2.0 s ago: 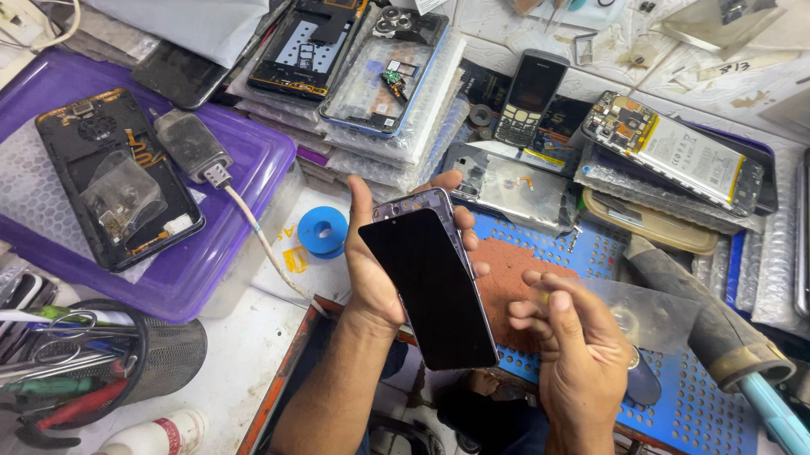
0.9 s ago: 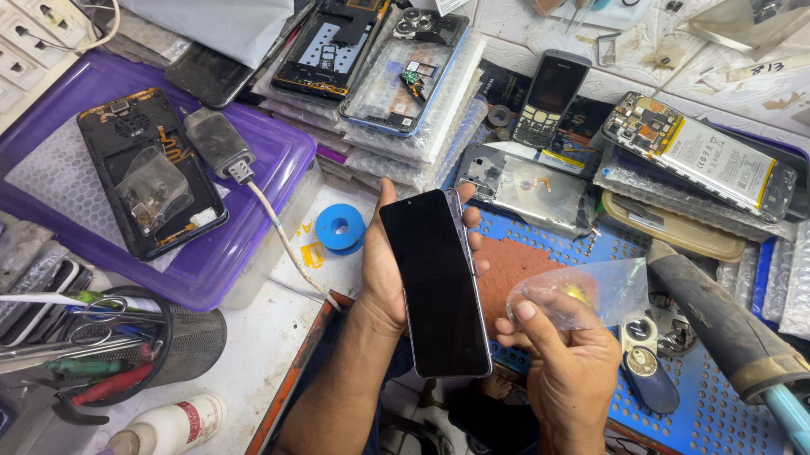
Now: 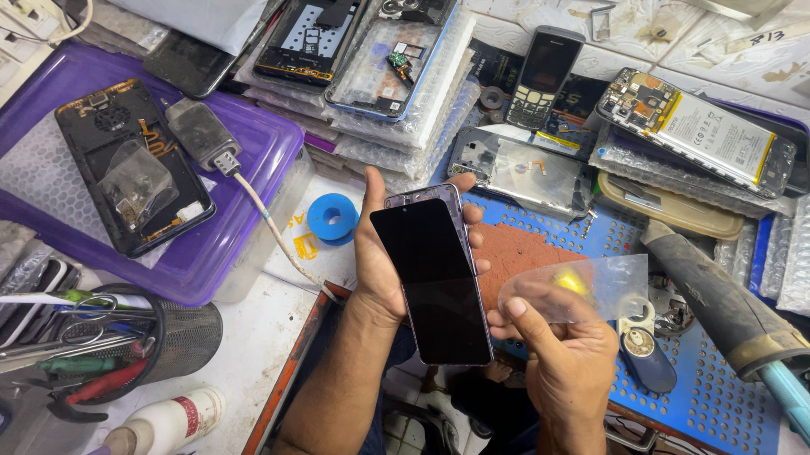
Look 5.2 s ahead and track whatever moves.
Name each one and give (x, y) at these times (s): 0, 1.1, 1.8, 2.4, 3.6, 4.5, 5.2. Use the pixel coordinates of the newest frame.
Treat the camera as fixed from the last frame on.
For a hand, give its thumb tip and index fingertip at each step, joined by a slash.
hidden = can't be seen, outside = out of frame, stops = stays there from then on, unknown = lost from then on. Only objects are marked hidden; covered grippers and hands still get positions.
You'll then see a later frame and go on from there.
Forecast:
purple foldable phone with loose black screen: (435, 276) (441, 273) (441, 275) (444, 275) (449, 276) stops
clear plastic sheet: (576, 291) (586, 337) (567, 340) (558, 338) (563, 338) (558, 356) (556, 354)
left hand: (361, 172)/(471, 177) (349, 203)/(465, 195) (349, 212)/(467, 203) (358, 208)/(468, 207) (372, 215)/(476, 204) (376, 229)/(482, 207) (377, 234)/(484, 210)
right hand: (516, 305)/(520, 285) (516, 315)/(525, 303) (501, 316)/(517, 301) (500, 311)/(511, 300) (500, 313)/(515, 304) stops

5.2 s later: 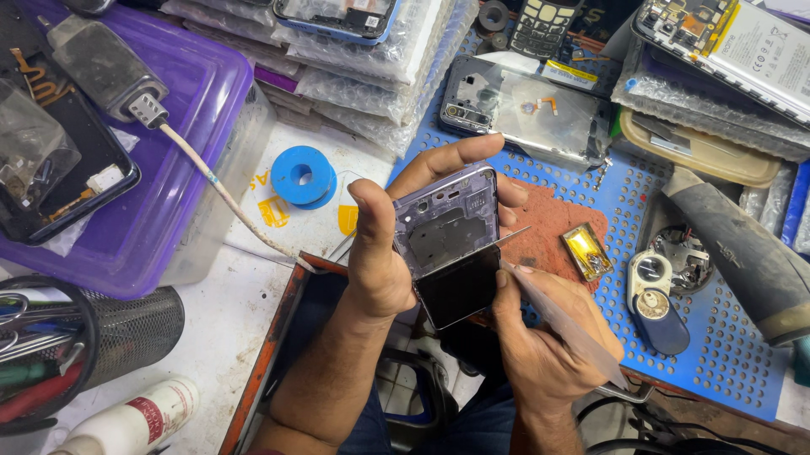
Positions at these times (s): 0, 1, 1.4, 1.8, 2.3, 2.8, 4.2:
purple foldable phone with loose black screen: (451, 248) (450, 246) (448, 242) (446, 244) (448, 243) (449, 242) (429, 234)
clear plastic sheet: (567, 326) (578, 311) (574, 306) (573, 307) (587, 290) (590, 289) (611, 294)
left hand: (349, 196)/(489, 155) (345, 190)/(481, 151) (345, 175)/(472, 149) (344, 182)/(477, 148) (344, 177)/(478, 147) (341, 175)/(476, 146) (305, 126)/(438, 109)
right hand: (505, 273)/(525, 267) (508, 271)/(524, 261) (506, 279)/(521, 266) (505, 272)/(523, 260) (509, 271)/(523, 256) (508, 271)/(524, 258) (543, 297)/(543, 282)

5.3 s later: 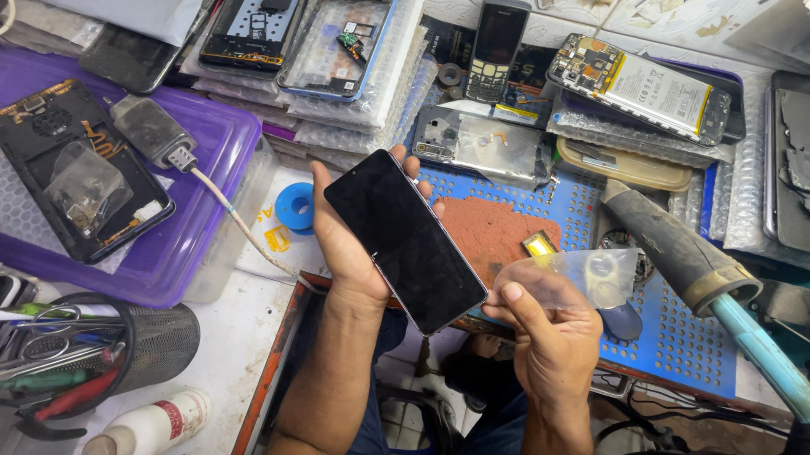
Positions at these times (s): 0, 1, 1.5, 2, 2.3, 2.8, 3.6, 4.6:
purple foldable phone with loose black screen: (405, 241) (398, 250) stops
clear plastic sheet: (566, 281) (580, 310) (565, 301) (559, 307) (533, 306) (545, 327) (542, 326) (531, 303)
left hand: (309, 167)/(396, 148) (259, 222)/(360, 180) (264, 211)/(367, 166) (261, 214)/(366, 170) (258, 222)/(368, 177) (258, 230)/(367, 184) (259, 234)/(367, 185) (265, 223)/(371, 183)
right hand: (513, 288)/(512, 271) (514, 289)/(519, 278) (498, 287)/(503, 276) (496, 289)/(507, 275) stops

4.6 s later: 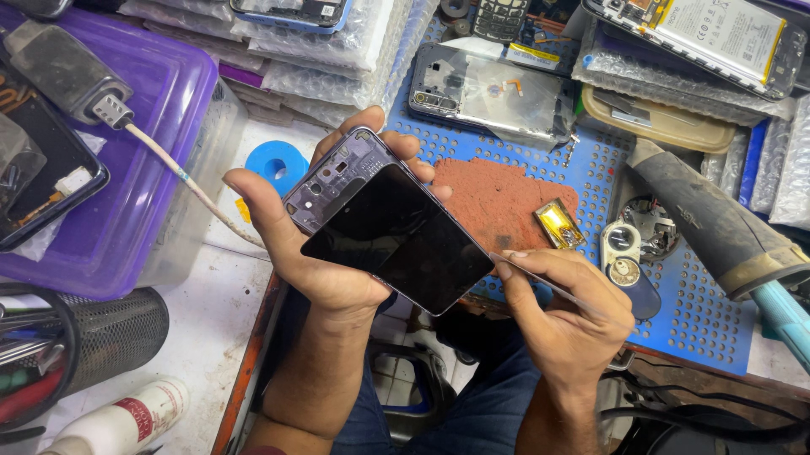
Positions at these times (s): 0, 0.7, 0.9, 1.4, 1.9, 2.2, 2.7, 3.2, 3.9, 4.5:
clear plastic sheet: (552, 286) (570, 289) (568, 284) (567, 279) (568, 280) (568, 278) (564, 257) (542, 201) (509, 194) (498, 168)
white squeeze bottle with red label and needle tip: (121, 422) (121, 422) (121, 422) (121, 422) (121, 422) (121, 422) (121, 422) (121, 422) (121, 422) outside
left hand: (226, 187)/(363, 137) (232, 191)/(376, 146) (237, 190)/(382, 135) (246, 185)/(388, 135) (248, 190)/(385, 142) (252, 189)/(393, 139) (265, 172)/(398, 131) (269, 145)/(384, 116) (245, 154)/(355, 119) (251, 184)/(350, 141)
right hand: (504, 264)/(520, 252) (498, 264)/(513, 252) (496, 266)/(511, 252) (497, 264)/(506, 251) (494, 265)/(508, 251) (494, 263)/(507, 249) (494, 258)/(509, 241) (561, 245)/(576, 192) outside/(108, 409) outside/(150, 424)

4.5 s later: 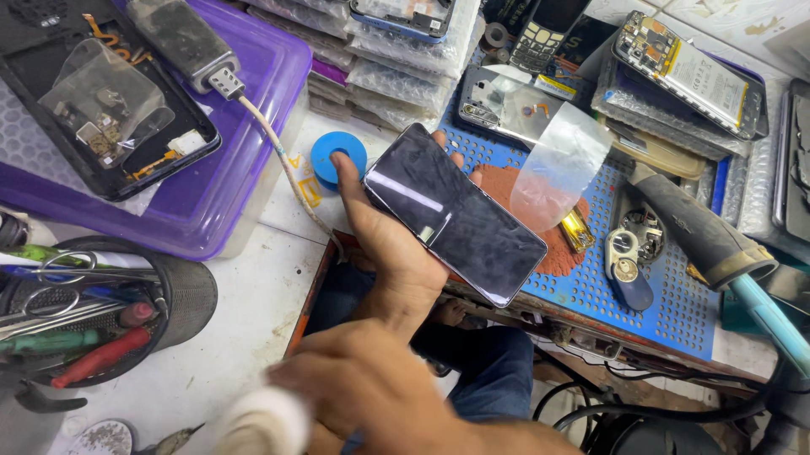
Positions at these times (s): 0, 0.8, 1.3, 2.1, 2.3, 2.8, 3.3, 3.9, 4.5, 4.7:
purple foldable phone with loose black screen: (454, 215) (441, 207) stops
clear plastic sheet: (559, 167) (537, 166) (534, 163) (536, 163) (536, 163) (540, 168) (543, 171) (543, 177) (569, 203) (571, 211)
white squeeze bottle with red label and needle tip: (263, 427) (668, 207) (660, 206) (656, 208) (654, 206) (549, 263) (183, 427) (205, 397) stops
left hand: (331, 160)/(425, 133) (320, 158)/(409, 135) (318, 158)/(407, 134) (317, 159)/(407, 135) (316, 159)/(407, 136) (324, 157)/(415, 141) (327, 154)/(413, 129) (332, 145)/(417, 119) (336, 147)/(427, 119) (336, 146)/(426, 121)
right hand: (293, 420)/(278, 360) (670, 248)/(652, 208) (660, 248)/(642, 212) (652, 242)/(636, 213) (646, 241)/(642, 205) (512, 322)/(561, 227) (233, 432)/(208, 391) (542, 214)/(536, 193) (511, 235)/(518, 236) (513, 236)/(517, 226)

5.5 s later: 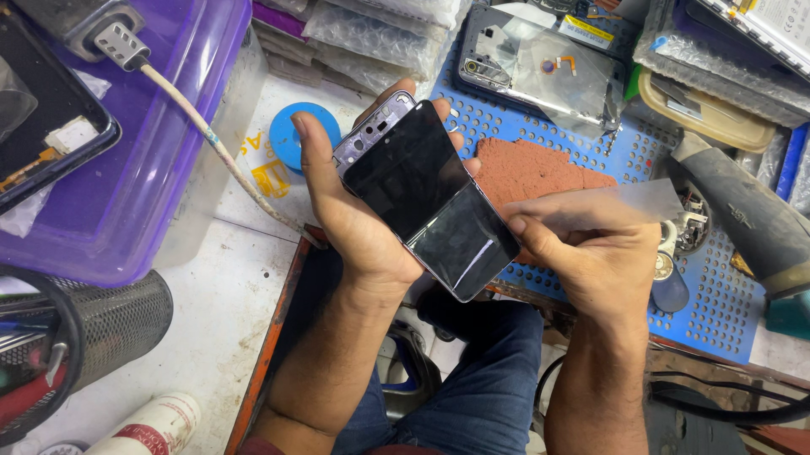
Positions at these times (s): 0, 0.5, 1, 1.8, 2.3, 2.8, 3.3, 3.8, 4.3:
clear plastic sheet: (595, 207) (591, 208) (587, 199) (591, 216) (589, 210) (585, 202) (582, 197) (577, 188) (576, 184)
right hand: (520, 222)/(523, 210) (518, 227)/(523, 217) (509, 221)/(521, 214) (514, 230)/(523, 218) (515, 221)/(521, 210) (512, 213)/(524, 201) (508, 206)/(520, 197) (501, 200)/(513, 190) (500, 196)/(506, 184)

